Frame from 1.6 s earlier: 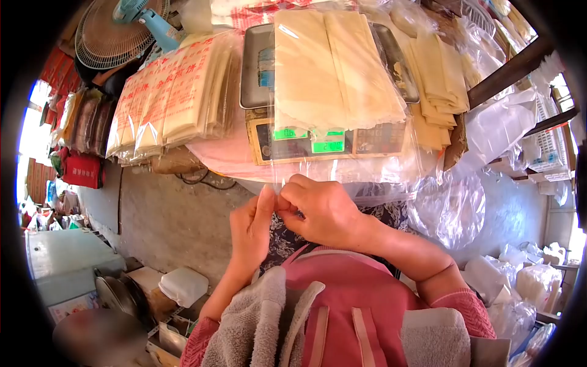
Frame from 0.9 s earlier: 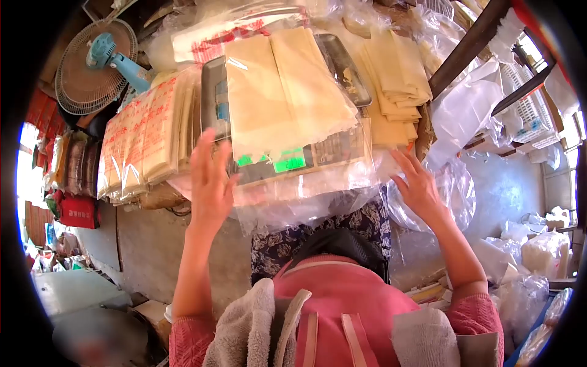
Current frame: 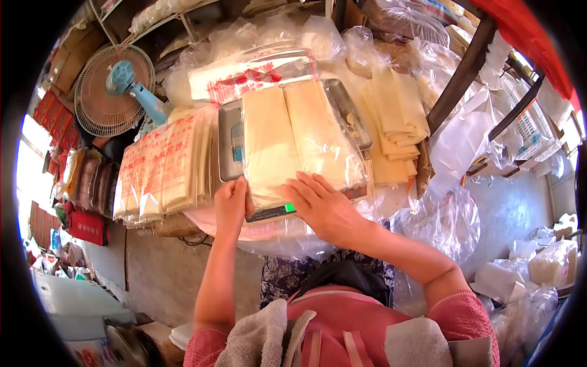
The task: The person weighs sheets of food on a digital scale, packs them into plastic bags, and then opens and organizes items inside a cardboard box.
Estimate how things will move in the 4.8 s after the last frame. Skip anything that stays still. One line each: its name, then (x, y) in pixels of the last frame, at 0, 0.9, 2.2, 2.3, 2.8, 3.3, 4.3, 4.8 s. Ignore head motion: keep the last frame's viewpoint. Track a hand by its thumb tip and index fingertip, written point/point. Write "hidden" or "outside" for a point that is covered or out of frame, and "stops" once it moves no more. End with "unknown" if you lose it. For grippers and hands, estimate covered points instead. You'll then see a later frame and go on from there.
filled red-printed bag of food sheets: (295, 139) (276, 140) (135, 182) (155, 173) (171, 164) stops
folded pale yellow food sheet: (400, 103) (400, 103) (400, 103) (400, 103) (400, 103) (400, 103) (402, 105) (346, 67)
left hand: (243, 180)/(243, 190) (240, 204)/(223, 174) (129, 198)/(132, 201) (131, 201)/(131, 201) (260, 273)/(263, 273) (288, 288)/(293, 290) (287, 281)/(292, 283) (291, 279)/(296, 279)
right hand: (308, 206)/(291, 184) (338, 147)/(323, 135) (282, 214)/(267, 187) (276, 249)/(244, 228) unknown

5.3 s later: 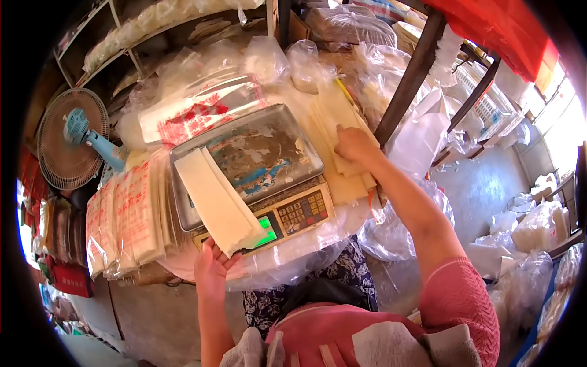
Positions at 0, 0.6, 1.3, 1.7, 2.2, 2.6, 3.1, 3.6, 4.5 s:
folded pale yellow food sheet: (218, 200) (215, 208) (213, 210) (213, 209) (201, 221) (161, 235) (191, 156) (214, 170) (206, 170)
folded pale yellow food sheet: (341, 124) (340, 124) (314, 100) (276, 144) stops
folded pale yellow food sheet: hidden hidden hidden (338, 126) (342, 108) (216, 163) (232, 173) stops
folded pale yellow food sheet: hidden hidden hidden hidden (329, 147) (329, 147) (329, 147) (346, 138) (287, 92)
left hand: (207, 245)/(217, 235) (222, 246)/(220, 235) (218, 242)/(217, 234) (218, 243)/(217, 233) (205, 252)/(193, 234) (163, 253)/(137, 229) (202, 195)/(184, 162) (217, 200)/(204, 176) (245, 269)/(249, 258)
right hand: (342, 145)/(342, 132) (350, 152)/(346, 145) (338, 129)/(330, 108) (334, 139)/(337, 126) (358, 102)/(363, 94) (230, 221)/(227, 212) (267, 258)/(253, 235) (344, 171)/(344, 158) (327, 120)/(323, 100)

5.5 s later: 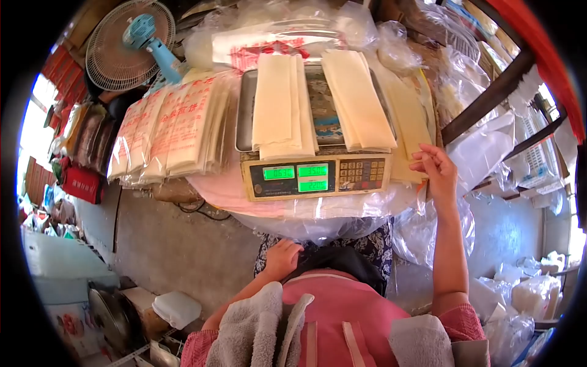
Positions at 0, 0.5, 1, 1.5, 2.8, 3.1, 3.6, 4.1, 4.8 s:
folded pale yellow food sheet: (279, 105) (279, 105) (279, 105) (279, 105) (279, 105) (279, 105) (283, 104) (304, 88) (445, 171)
clear plastic bag with red print: (278, 46) (278, 46) (280, 52) (280, 51) (275, 88) (256, 100) (177, 110) (174, 107) (239, 94)
left hand: (296, 251)/(300, 250) (295, 252)/(299, 250) (294, 231)/(299, 222) (293, 226)/(298, 219) (284, 168)/(278, 122) (222, 121)/(224, 116) (187, 120)/(189, 98) (159, 96)/(161, 83) (276, 103)/(285, 81)
right hand: (426, 154)/(421, 147) (397, 64)/(394, 68) (341, 68)/(343, 66) (333, 64)/(336, 64) (284, 139)/(299, 136) (276, 92)/(276, 81) (271, 116)/(254, 119) (319, 71)/(323, 49) (483, 177)/(457, 133)

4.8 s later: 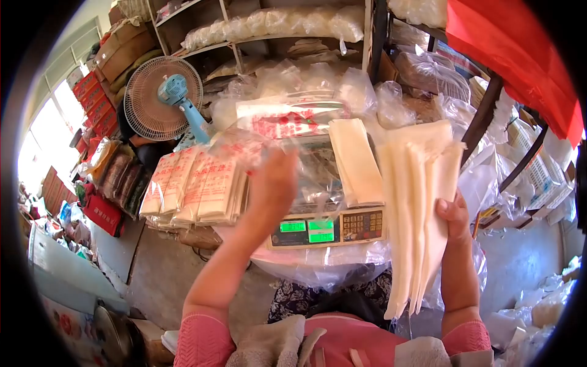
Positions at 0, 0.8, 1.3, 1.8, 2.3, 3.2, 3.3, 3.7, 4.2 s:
folded pale yellow food sheet: (419, 209) (364, 239) (367, 240) (388, 235) (367, 265) (342, 241) (331, 246) (308, 237) (307, 216)
clear plastic bag with red print: (261, 161) (270, 165) (298, 158) (295, 164) (314, 170) (311, 174) (309, 181) (307, 192) (315, 199)
left hand: (289, 170)/(294, 154) (295, 185)/(304, 173) (294, 185)/(296, 174) (310, 187)/(301, 193) (337, 210)/(342, 187) (292, 233)/(280, 214) (296, 234)/(292, 222) (299, 259)/(302, 250) (326, 298)/(331, 299)
right hand: (437, 204)/(420, 176) (378, 210)/(379, 180) (377, 215)/(381, 188) (408, 223)/(407, 190) (363, 231)/(363, 208) (359, 221)/(354, 200) (346, 224)/(337, 202) (321, 242)/(321, 227) (328, 248)/(325, 234)

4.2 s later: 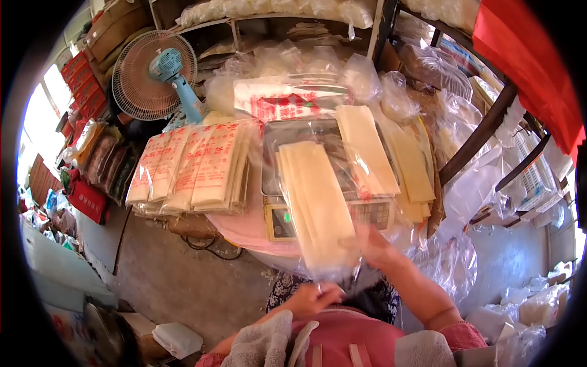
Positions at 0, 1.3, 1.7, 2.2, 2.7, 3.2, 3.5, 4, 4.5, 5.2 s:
folded pale yellow food sheet: (316, 206) (343, 164) (324, 158) stops
folded pale yellow food sheet: (366, 151) (366, 151) (366, 151) (371, 153) (393, 214) (404, 265) (391, 282) (389, 253) (372, 238) (364, 187)
clear plastic bag with red print: (326, 188) (360, 132) (350, 150) (346, 170) (346, 170) (346, 170) (346, 173) (337, 170) (343, 168) (349, 177)
left hand: (338, 295)/(343, 295) (329, 53)/(331, 58) (370, 55)/(374, 45) (382, 271)/(392, 256) (390, 263)/(384, 244) (366, 267)/(375, 230) (334, 217)/(335, 208) (305, 212)/(311, 209) (365, 278)/(366, 263) (363, 229)/(359, 222)
right hand: (341, 242)/(337, 226) (397, 188)/(383, 155) (347, 185)/(349, 161) (394, 182)/(398, 175) (402, 269)/(408, 241) (427, 271)/(421, 250) (401, 274)/(377, 244) (397, 224)/(382, 211) (382, 215)/(381, 202) (385, 254)/(383, 257)

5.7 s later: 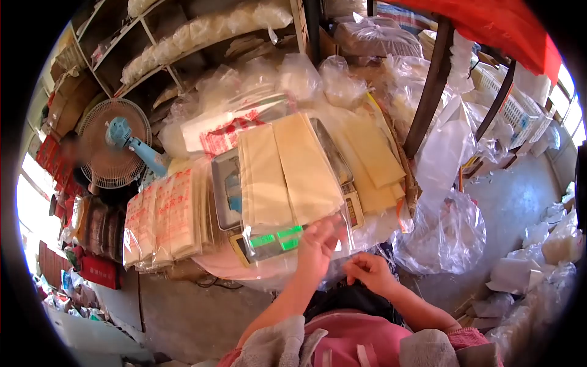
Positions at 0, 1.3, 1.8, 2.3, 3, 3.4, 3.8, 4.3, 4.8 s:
folded pale yellow food sheet: (264, 177) (264, 177) (264, 177) (267, 197) (253, 185) (246, 195) hidden hidden hidden
clear plastic bag with red print: (290, 182) (287, 201) (291, 187) (291, 188) (281, 179) (272, 179) (159, 185) (154, 210) (167, 219)
left hand: (326, 225)/(332, 221) (269, 273)/(277, 284) (259, 249)/(262, 230) (246, 226)/(252, 241) (284, 234)/(271, 198) (258, 238)/(245, 214) (251, 254)/(249, 234) (166, 247)/(164, 242) (188, 274)/(182, 271)
right hand: (349, 266)/(349, 271) (328, 296)/(334, 294) (382, 236)/(370, 215) (348, 190)/(350, 201) (310, 226)/(283, 196) (337, 190)/(313, 173) (132, 143)/(126, 137) (288, 88)/(288, 76) (374, 167)/(377, 154)

